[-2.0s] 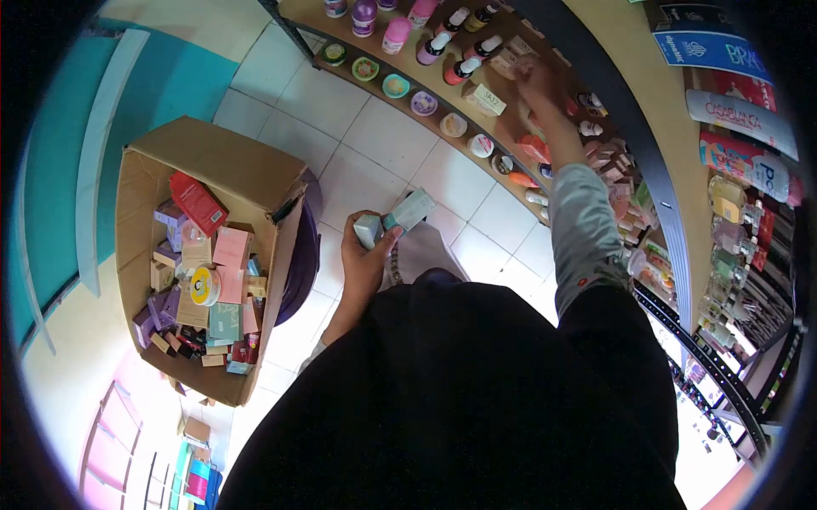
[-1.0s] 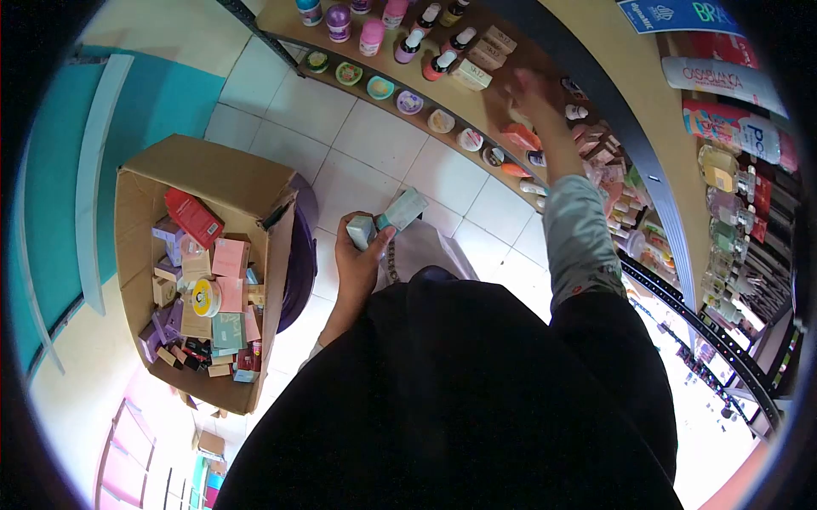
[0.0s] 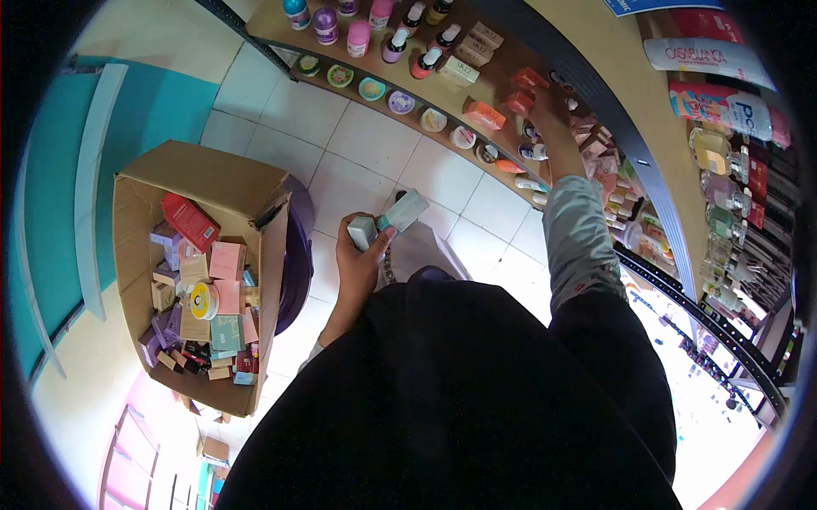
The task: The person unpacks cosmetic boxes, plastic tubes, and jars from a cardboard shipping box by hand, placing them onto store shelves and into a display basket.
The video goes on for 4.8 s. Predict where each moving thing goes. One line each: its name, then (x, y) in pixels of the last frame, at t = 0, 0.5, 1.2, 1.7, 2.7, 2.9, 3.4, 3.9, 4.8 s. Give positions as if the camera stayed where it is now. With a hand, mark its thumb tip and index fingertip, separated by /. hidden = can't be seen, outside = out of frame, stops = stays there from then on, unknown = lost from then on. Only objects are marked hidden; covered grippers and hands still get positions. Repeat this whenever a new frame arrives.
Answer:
orange cosmetic box: (518, 103) (496, 91) stops
orange cosmetic box: (530, 80) (530, 80) (511, 68) (510, 75) stops
pale teal cosmetic box: (403, 212) (400, 208) (401, 207) (404, 204) (516, 131) stops
pale teal cosmetic box: (361, 232) (357, 230) (359, 227) (361, 226) (395, 271) stops
left hand: (393, 231)/(374, 220) (389, 227)/(371, 217) (390, 225)/(371, 215) (394, 224)/(373, 213) (424, 271)/(407, 257) stops
right hand: (524, 94)/(529, 87) (499, 98)/(499, 82) (514, 66)/(519, 54) (495, 112)/(493, 93) (520, 141)/(524, 124) (519, 142)/(523, 123) (553, 163)/(555, 147) (557, 134)/(564, 124) (551, 155)/(556, 142)

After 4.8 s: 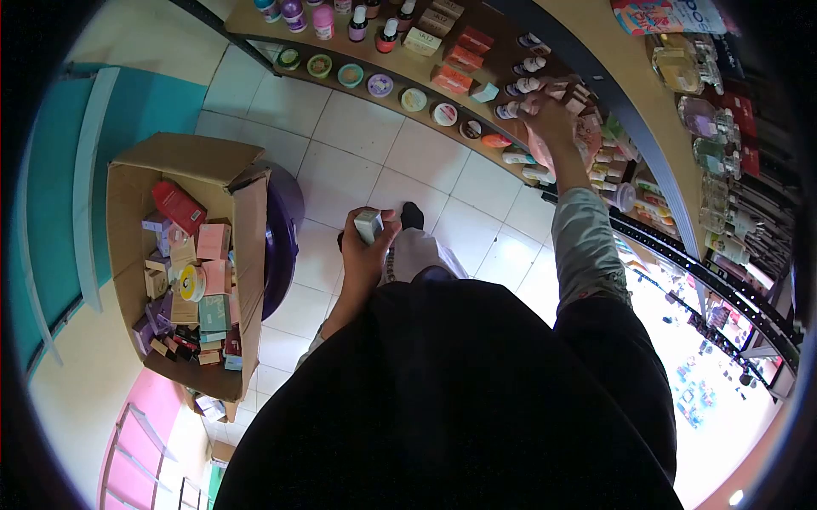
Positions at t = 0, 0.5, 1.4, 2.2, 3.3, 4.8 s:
pale teal cosmetic box: (368, 226) (363, 224) (389, 212) (403, 200) (405, 206) (504, 66)
small yellowish cosmetic bottle: hidden (539, 46) (548, 48) (564, 61) (547, 38) hidden
left hand: (396, 223)/(380, 212) (389, 227)/(371, 212) (400, 220)/(385, 202) (413, 208)/(397, 191) (416, 214)/(401, 197) (412, 197)/(376, 169)
right hand: (522, 110)/(526, 97) (513, 101)/(518, 88) (556, 42)/(567, 38) (570, 58)/(579, 60) (546, 40)/(554, 32) (512, 67)/(515, 50)

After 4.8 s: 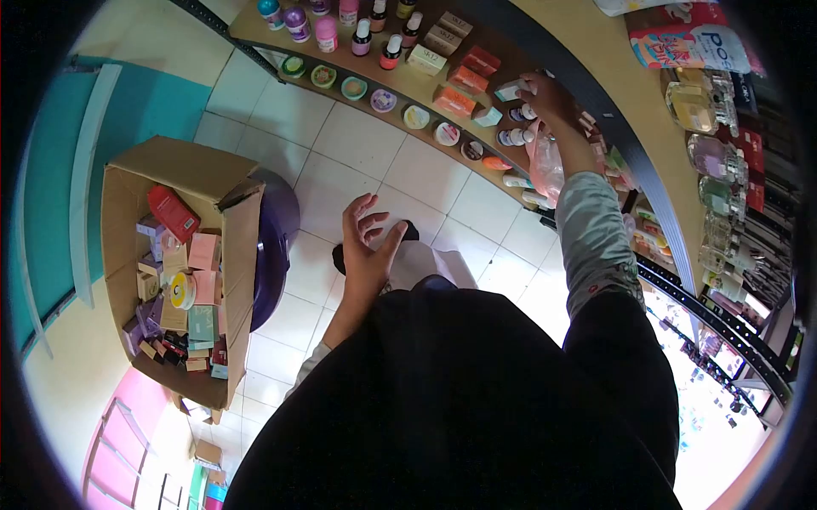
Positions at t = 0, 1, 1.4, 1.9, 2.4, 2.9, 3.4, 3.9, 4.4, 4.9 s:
pale teal cosmetic box: hidden hidden (194, 349) (194, 349) (190, 347) (174, 359) (277, 291) (535, 75) (513, 78) (511, 79)
left hand: (403, 228)/(368, 197) (353, 249)/(316, 223) (202, 312)/(194, 310) (204, 354)/(199, 351) (189, 360)/(175, 356) (174, 365)/(159, 366) (276, 319)/(218, 294) (336, 292)/(292, 272) (346, 292)/(302, 273) (344, 293)/(304, 275)
right hand: (517, 92)/(522, 74) (514, 92)/(515, 73) (381, 208)/(377, 189) (265, 259)/(253, 239) (210, 322)/(195, 313) (202, 336)/(185, 325) (275, 314)/(253, 286) (541, 85)/(552, 76) (517, 78)/(523, 64) (516, 80)/(520, 62)

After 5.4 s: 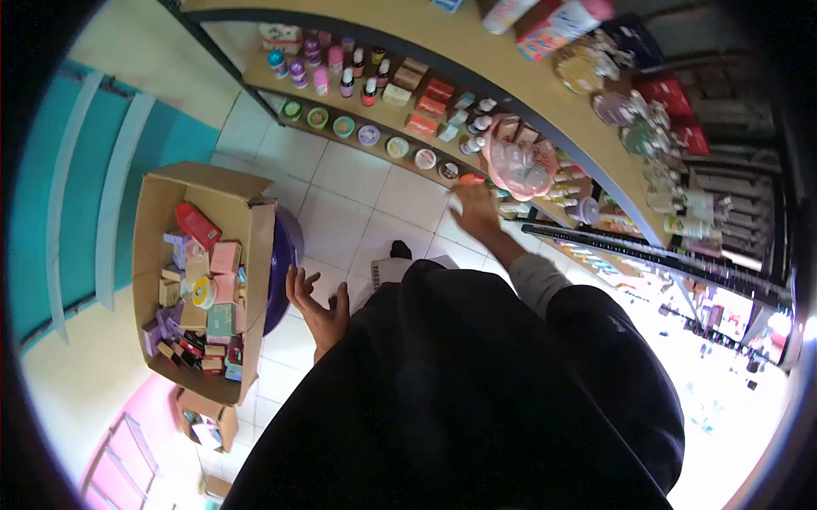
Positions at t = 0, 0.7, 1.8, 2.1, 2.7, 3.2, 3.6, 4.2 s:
left hand: (341, 286)/(300, 269) (230, 403)/(196, 411) (324, 434)/(285, 437) (350, 440)/(313, 436) (340, 445)/(312, 447) (319, 454)/(289, 451) (313, 440)/(281, 437) (319, 448)/(283, 444)
right hand: (453, 209)/(451, 194) (451, 359)/(457, 344) (502, 377)/(506, 366) (514, 365)/(517, 354) (506, 372)/(510, 361) (508, 374)/(522, 354) (528, 385)/(557, 367) (537, 449)/(574, 434)

